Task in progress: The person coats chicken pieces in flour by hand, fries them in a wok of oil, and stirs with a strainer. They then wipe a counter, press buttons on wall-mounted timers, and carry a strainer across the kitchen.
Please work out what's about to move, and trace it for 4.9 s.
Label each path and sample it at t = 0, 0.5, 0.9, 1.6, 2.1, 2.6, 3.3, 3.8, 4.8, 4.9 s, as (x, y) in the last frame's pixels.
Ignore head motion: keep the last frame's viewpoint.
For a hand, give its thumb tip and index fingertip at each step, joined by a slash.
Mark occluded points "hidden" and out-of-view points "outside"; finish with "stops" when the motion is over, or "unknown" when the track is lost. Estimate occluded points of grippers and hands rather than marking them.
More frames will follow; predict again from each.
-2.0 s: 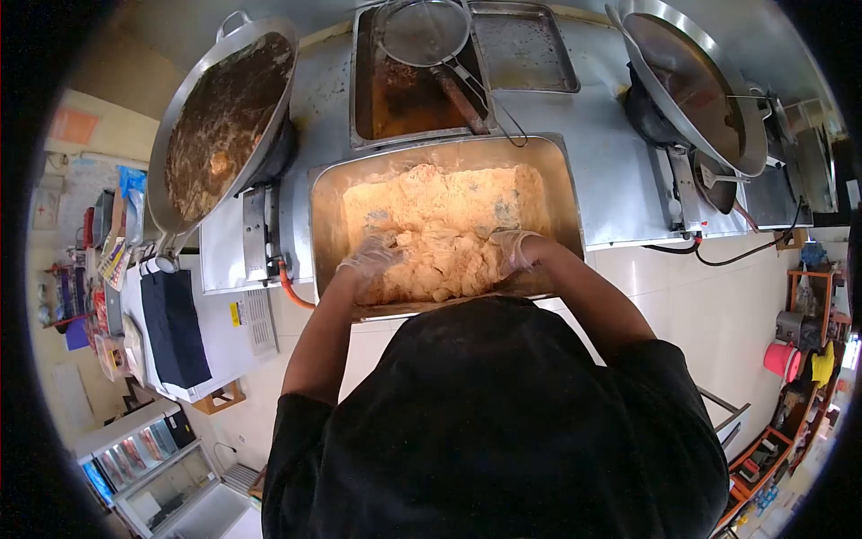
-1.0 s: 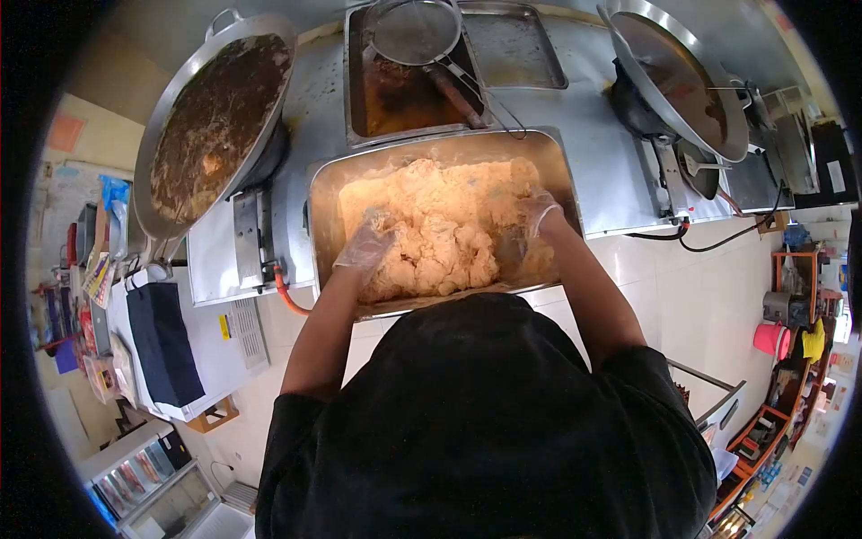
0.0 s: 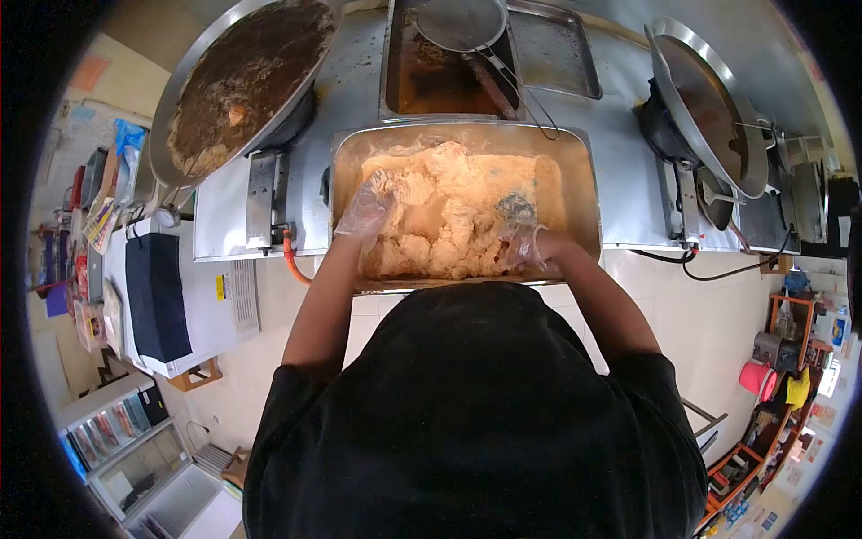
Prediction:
handful of floured chicken pieces: (382, 186) (389, 198) (392, 197) (393, 200) (416, 211) (463, 187) (150, 103) (163, 115) hidden hidden
handful of floured chicken pieces: hidden hidden hidden (425, 237) (516, 221) (501, 206) (264, 34) (270, 46) hidden hidden
left hand: (395, 194)/(383, 179) (399, 207)/(391, 198) (394, 207)/(392, 202) (396, 205)/(395, 197) (418, 221)/(414, 206) (457, 198)/(458, 179) (149, 84)/(158, 74) (169, 114)/(171, 111) (371, 203)/(367, 195) (393, 245)/(382, 240)
right hand: (507, 266)/(496, 239) (493, 235)/(481, 207) (413, 260)/(413, 248) (445, 239)/(432, 219) (516, 215)/(529, 188) (502, 216)/(496, 188) (253, 22)/(264, 5) (272, 60)/(262, 61) (494, 210)/(498, 194) (486, 227)/(489, 206)

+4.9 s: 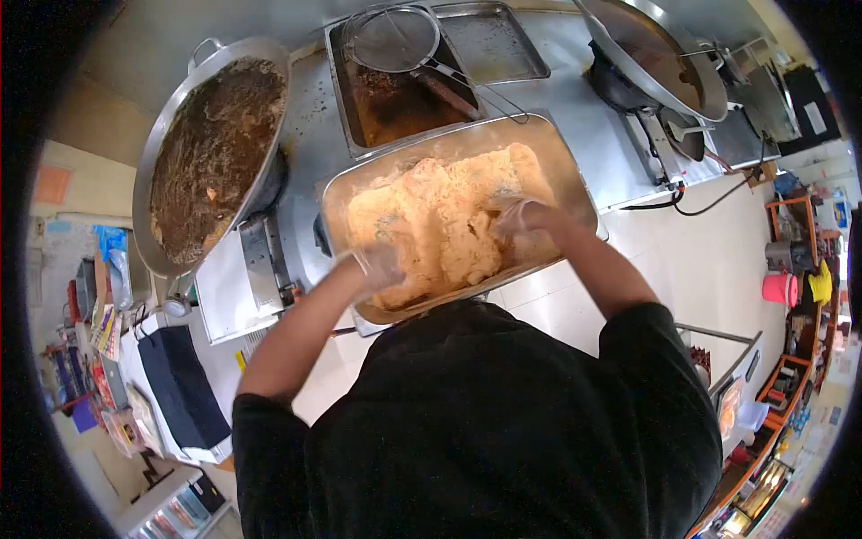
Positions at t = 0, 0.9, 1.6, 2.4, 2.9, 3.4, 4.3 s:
handful of floured chicken pieces: hidden (424, 251) (447, 236) (482, 218) (394, 232) (394, 228) (398, 212)
handful of floured chicken pieces: hidden hidden hidden (531, 193) (479, 257) (468, 263) (505, 194)
left hand: (403, 272)/(390, 271) (430, 262)/(420, 248) (459, 243)/(445, 230) (479, 228)/(473, 217) (394, 235)/(384, 221) (398, 232)/(391, 216) (401, 219)/(389, 204)
right hand: (483, 229)/(479, 209) (473, 227)/(442, 215) (465, 200)/(466, 165) (523, 189)/(515, 177) (499, 255)/(480, 250) (488, 267)/(480, 269) (507, 203)/(493, 178)

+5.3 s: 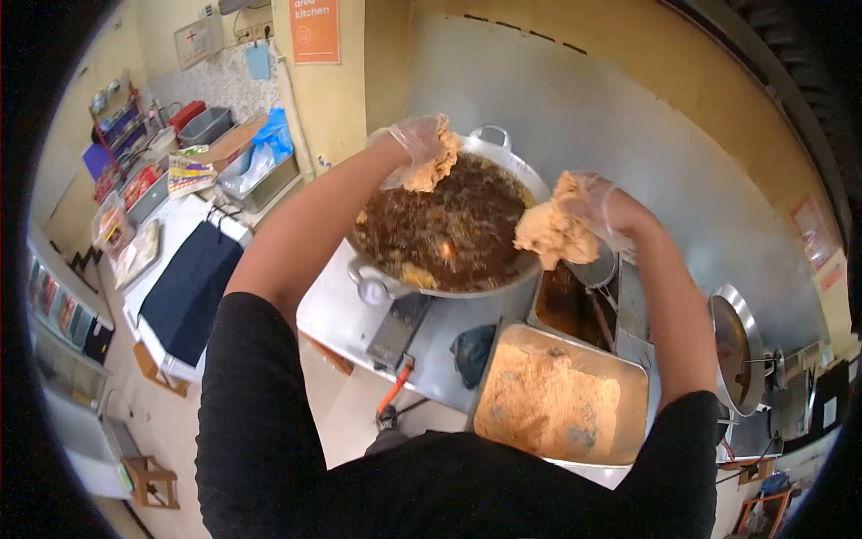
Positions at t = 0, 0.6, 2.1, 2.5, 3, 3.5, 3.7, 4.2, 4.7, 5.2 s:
handful of floured chicken pieces: (556, 229) (451, 172) hidden hidden hidden hidden hidden hidden hidden hidden
handful of floured chicken pieces: hidden hidden hidden (568, 409) (580, 408) (575, 397) (564, 387) (564, 388) (580, 403) (596, 332)
left hand: (441, 146)/(437, 141) (425, 154)/(432, 150) (549, 381)/(547, 364) (542, 383)/(537, 367) (596, 406)/(597, 394) (534, 410)/(528, 393) (526, 419)/(520, 404) (527, 429)/(522, 415) (532, 405)/(521, 392) (447, 410)/(447, 396)
right hand: (559, 210)/(567, 193) (450, 168)/(455, 159) (548, 420)/(543, 416) (560, 419)/(563, 403) (567, 427)/(573, 412) (572, 408)/(577, 391) (562, 395)/(566, 374) (560, 382)/(558, 373) (579, 404)/(578, 398) (591, 327)/(599, 307)

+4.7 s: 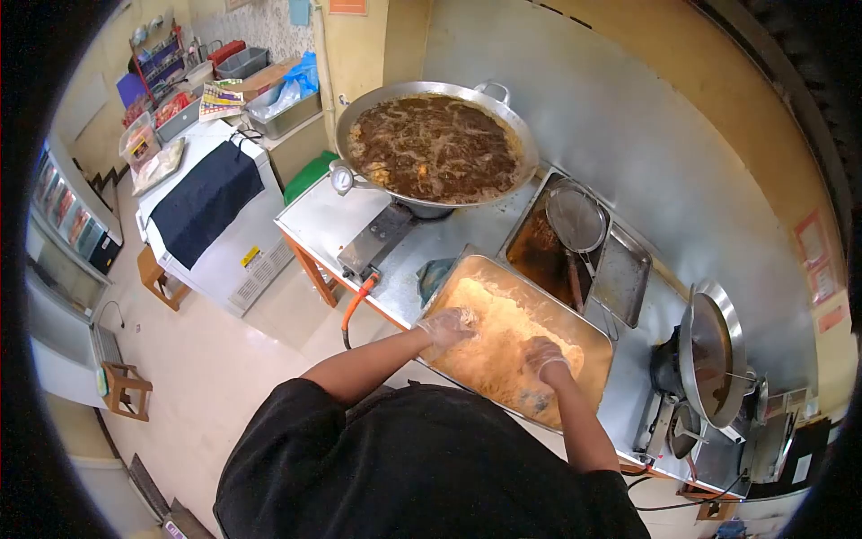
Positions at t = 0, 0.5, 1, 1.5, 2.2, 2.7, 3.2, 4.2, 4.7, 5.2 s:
handful of floured chicken pieces: (533, 354) (531, 242) (493, 125) (453, 99) (496, 129) hidden hidden hidden hidden hidden
crumpled flour-covered plastic gloves: hidden hidden hidden hidden hidden hidden (202, 193) (257, 169) (249, 158) (304, 170)
left hand: (477, 334)/(472, 323) (378, 293)/(383, 282) (206, 376)/(210, 377) (191, 398)/(196, 406) (206, 341)/(206, 343) (195, 248)/(198, 244) (203, 197)/(211, 187) (261, 163)/(265, 167) (224, 145)/(237, 152) (159, 169)/(167, 174)
right hand: (533, 354)/(533, 349) (524, 232)/(539, 220) (492, 106)/(506, 108) (454, 89)/(462, 88) (492, 121)/(498, 123) (348, 29)/(359, 42) (197, 184)/(199, 193) (256, 167)/(260, 165) (271, 162)/(272, 160) (305, 167)/(309, 165)

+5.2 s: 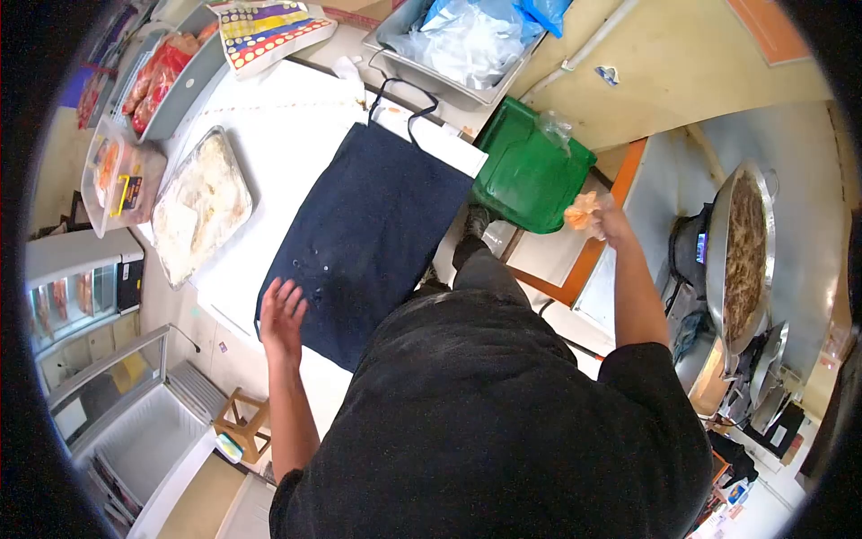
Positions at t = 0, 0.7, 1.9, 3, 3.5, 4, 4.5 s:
crumpled flour-covered plastic gloves: (585, 213) (531, 165) hidden hidden hidden hidden hidden
clean clear plastic glove: hidden hidden outside (450, 126) (428, 130) (361, 220) (313, 244)
white tissue: (349, 75) (349, 75) (349, 75) (349, 75) (349, 75) (349, 75) (341, 104)
navy blue apron: (361, 236) (361, 236) (361, 236) (361, 236) (361, 236) (361, 236) (346, 289)
left hand: (268, 298)/(279, 279) (274, 331)/(275, 316) (461, 117)/(456, 107) (435, 147)/(436, 142) (464, 153)/(456, 145) (355, 249)/(340, 239) (309, 268)/(298, 259)
right hand: (590, 213)/(588, 203) (535, 182)/(531, 173) outside (486, 1)/outside (470, 157)/(469, 143) (431, 119)/(428, 112) (322, 110)/(333, 79)

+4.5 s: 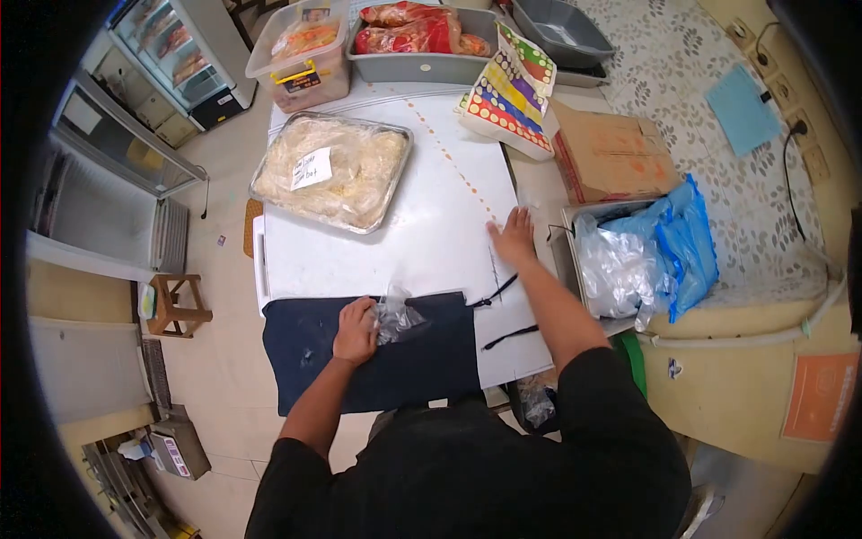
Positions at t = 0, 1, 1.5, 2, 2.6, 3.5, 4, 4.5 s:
white tissue: (504, 229) (432, 127) (421, 109) (368, 90) (432, 154) (447, 219) (457, 175) (453, 151)
right hand: (491, 223)/(519, 207) (432, 146)/(429, 127) (414, 125)/(416, 107) (367, 100)/(361, 91) (435, 165)/(424, 151) (439, 230)/(450, 200) (443, 182)/(452, 165) (443, 151)/(444, 138)

